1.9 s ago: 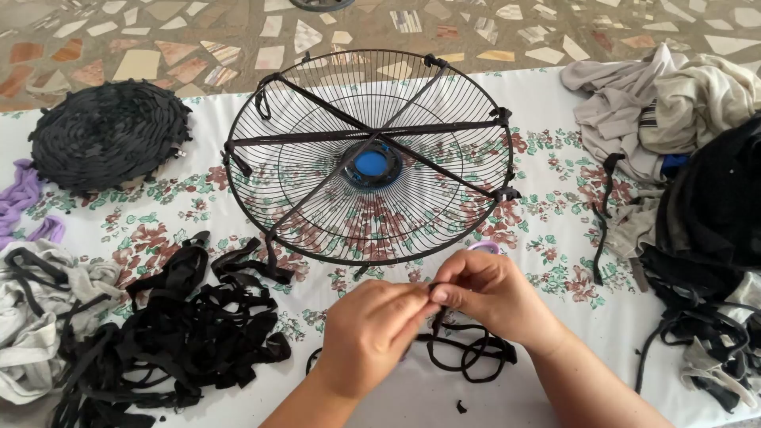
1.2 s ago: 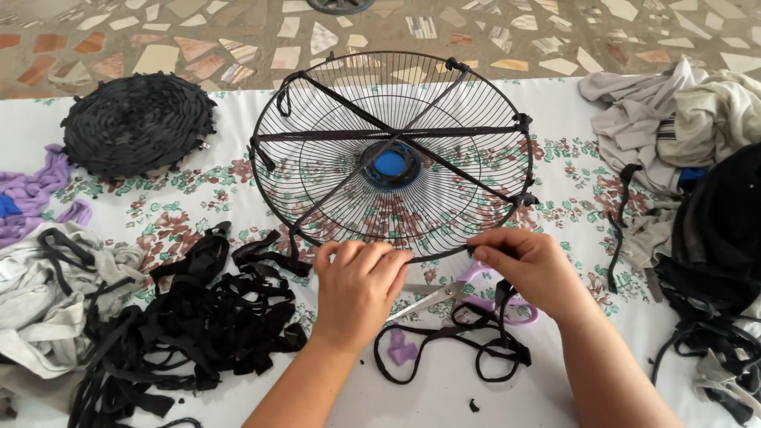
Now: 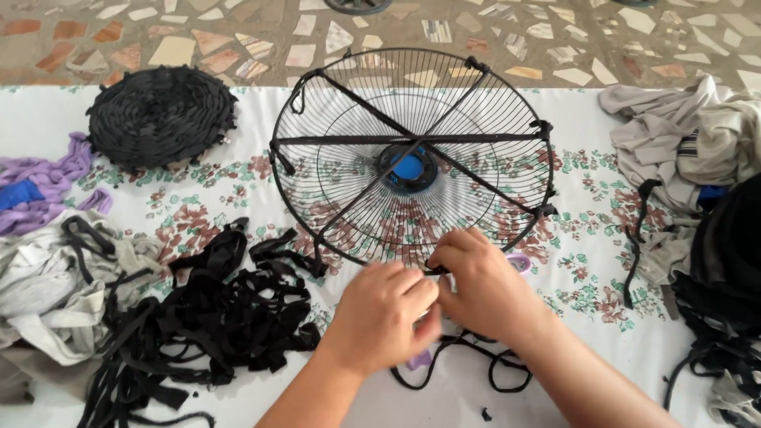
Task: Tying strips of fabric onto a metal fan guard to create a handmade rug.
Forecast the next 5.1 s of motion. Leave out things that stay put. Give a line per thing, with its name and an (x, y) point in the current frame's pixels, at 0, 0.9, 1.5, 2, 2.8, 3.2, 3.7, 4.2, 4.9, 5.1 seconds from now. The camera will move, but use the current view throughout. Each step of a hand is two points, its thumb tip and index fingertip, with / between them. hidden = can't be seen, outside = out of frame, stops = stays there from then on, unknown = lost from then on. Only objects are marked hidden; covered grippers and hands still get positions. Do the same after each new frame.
black fabric strip: (464, 344) (455, 341) (453, 322) (416, 313) (430, 316) (434, 314) (445, 318) (428, 342) (437, 353) (438, 348)
left hand: (433, 304)/(426, 294) (416, 274)/(420, 272) (416, 284)/(423, 283) (404, 278)/(421, 281) (436, 302)/(436, 310) (430, 310)/(434, 285) (448, 314)/(431, 303) (410, 291)/(427, 317) (419, 299)/(421, 327) (427, 301)/(436, 317)
right hand: (441, 283)/(434, 265) (432, 273)/(429, 264) (470, 259)/(444, 234) (424, 328)/(427, 319) (438, 286)/(439, 289) (458, 364)/(473, 359) (448, 300)/(441, 282) (440, 295)/(421, 283) (438, 310)/(425, 288) (439, 307)/(430, 303)

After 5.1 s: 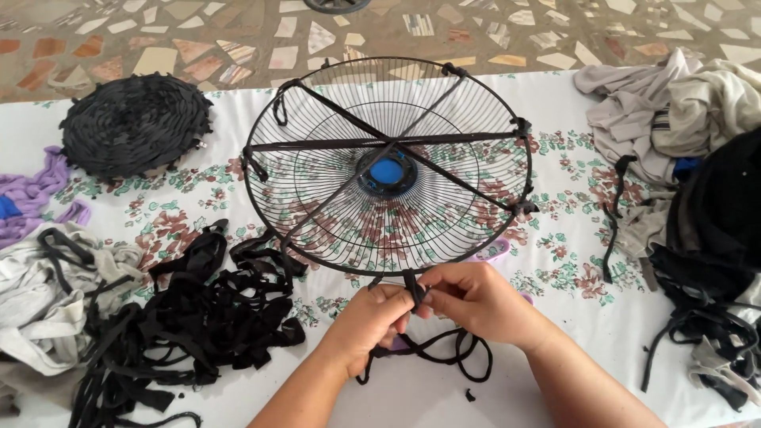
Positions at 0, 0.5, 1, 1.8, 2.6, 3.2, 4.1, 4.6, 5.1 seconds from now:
round wire fan guard: (388, 166) (395, 163) (388, 161) (387, 169) (374, 157) stops
black fabric strip: (426, 340) (430, 335) (424, 274) (421, 166) (372, 170) (384, 160) (383, 166) (368, 161) (367, 161)
purple-handled scissors: (490, 254) (490, 254) (490, 254) (490, 254) (490, 254) (462, 284) (457, 289) (471, 275) (474, 284)
left hand: (415, 294)/(424, 311) (398, 276)/(399, 279) (406, 284)/(412, 269) (343, 260)/(358, 239) (382, 267)/(387, 262) (405, 277)/(413, 272) (402, 287)/(398, 277) (356, 271)/(370, 240) (382, 276)/(386, 252)
right hand: (425, 299)/(417, 296) (454, 296)/(453, 288) (506, 241)/(516, 238) (539, 222)/(532, 191) (443, 283)/(427, 264) (489, 261)/(486, 251) (481, 299)/(474, 274) (489, 319)/(484, 257) (495, 324)/(487, 268)

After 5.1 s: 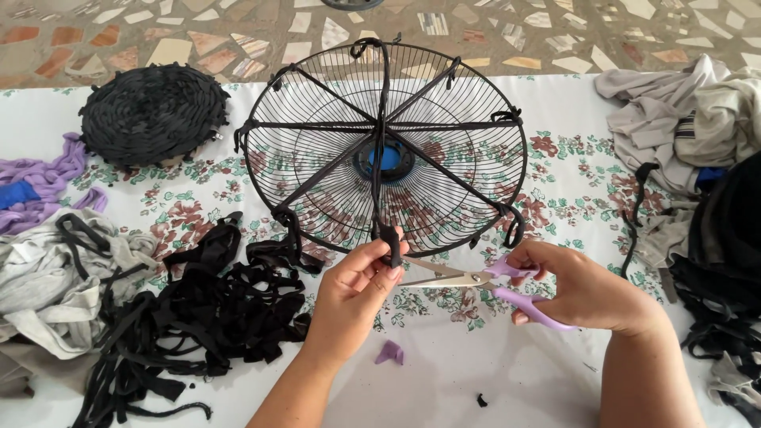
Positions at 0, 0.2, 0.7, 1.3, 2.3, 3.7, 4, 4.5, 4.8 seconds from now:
black fabric strip: (379, 155) (381, 158) (386, 163) (396, 167) (403, 167) (404, 172) (400, 172) (421, 137) (451, 123)
purple-handled scissors: (485, 281) (483, 282) (480, 298) (473, 308) (455, 302) stops
left hand: (392, 271)/(396, 247) (400, 276)/(407, 252) (415, 298)/(400, 263) (425, 301)/(425, 291) (415, 296)/(417, 286) (403, 205)/(398, 194) (402, 197)/(402, 202) (334, 170)/(341, 177) (307, 177)/(313, 183)
right hand: (506, 322)/(498, 265) (502, 319)/(498, 269) (503, 337)/(493, 300) (494, 354)/(491, 320) (475, 272)/(472, 270) (410, 197)/(406, 200) (405, 209)/(410, 214) (437, 179)/(441, 187) (471, 172)/(473, 181)

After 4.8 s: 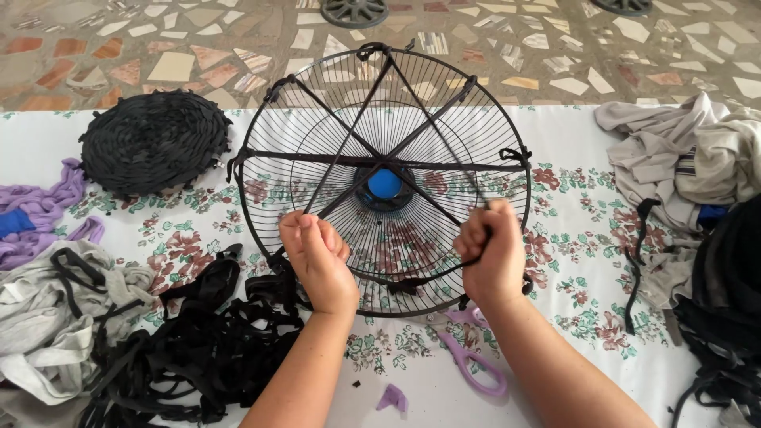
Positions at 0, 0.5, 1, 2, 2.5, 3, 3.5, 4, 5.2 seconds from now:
black fabric strip: (458, 160) (392, 181) (345, 151) (362, 166) (395, 174) (400, 192) (393, 206) stops
left hand: (305, 216)/(311, 220) (329, 215)/(334, 218) (338, 212)/(363, 231) (366, 211)/(389, 207) (402, 221)/(409, 216) (402, 288)/(418, 255) (409, 310)/(409, 294) (407, 305)/(405, 295) (410, 311)/(412, 288)
right hand: (477, 209)/(480, 220) (414, 235)/(411, 234) (402, 74)/(396, 72) (388, 148)/(390, 145) (404, 255)/(407, 254) (425, 329)/(411, 320) (408, 178)/(379, 173) (414, 168)/(379, 165) (423, 162)/(390, 136)

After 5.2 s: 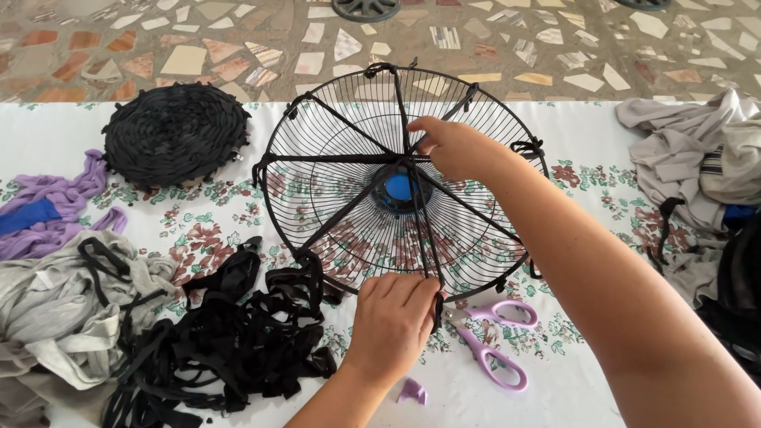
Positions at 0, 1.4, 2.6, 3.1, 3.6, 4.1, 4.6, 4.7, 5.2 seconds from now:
round wire fan guard: (402, 184) (425, 160) (435, 146) (430, 150) (431, 150) (430, 152) (415, 179) (412, 184) (419, 185)
black fabric strip: (416, 196) (433, 198) (449, 164) (440, 170) (441, 176) (441, 184) (427, 202) (421, 208) (428, 214)
left hand: (433, 304)/(436, 281) (433, 328)/(441, 316) (431, 328)/(443, 314) (430, 328)/(440, 319) (432, 324)/(440, 317) (430, 324)/(439, 320) (434, 315)/(436, 305) (439, 309)/(438, 298) (429, 325)/(438, 300)
right hand: (445, 157)/(412, 131) (450, 233)/(440, 222) (415, 236)/(433, 166) (449, 240)/(439, 190) (472, 205)/(464, 180) (465, 168)/(452, 110) (492, 238)/(480, 211) (480, 269)/(468, 246) (480, 291)/(471, 277)

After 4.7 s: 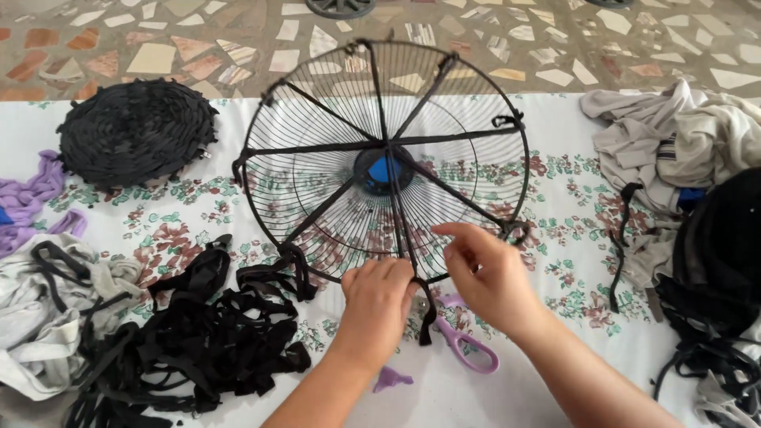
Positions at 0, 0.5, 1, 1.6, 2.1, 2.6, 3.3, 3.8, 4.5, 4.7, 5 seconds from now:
black fabric strip: (395, 190) (400, 193) (400, 190) (395, 178) (399, 177) (403, 183) (403, 183) (403, 182) (394, 170) (404, 165) (393, 163)
left hand: (414, 290)/(413, 279) (403, 304)/(411, 278) (417, 318)/(428, 302) (376, 283)/(392, 263) (411, 316)/(427, 303) (392, 284)/(409, 257) (402, 287)/(432, 252) (399, 280)/(417, 244) (411, 280)/(411, 257) (408, 278)/(412, 258) (409, 279)/(406, 270)
right hand: (452, 247)/(439, 224) (450, 267)/(441, 254) (424, 273)/(401, 285) (418, 288)/(394, 295) (429, 280)/(411, 295) (421, 317)/(425, 332) (431, 307)/(442, 317) (426, 310)/(435, 318) (432, 243)/(431, 238) (446, 251)/(440, 246) (423, 239)/(417, 225)

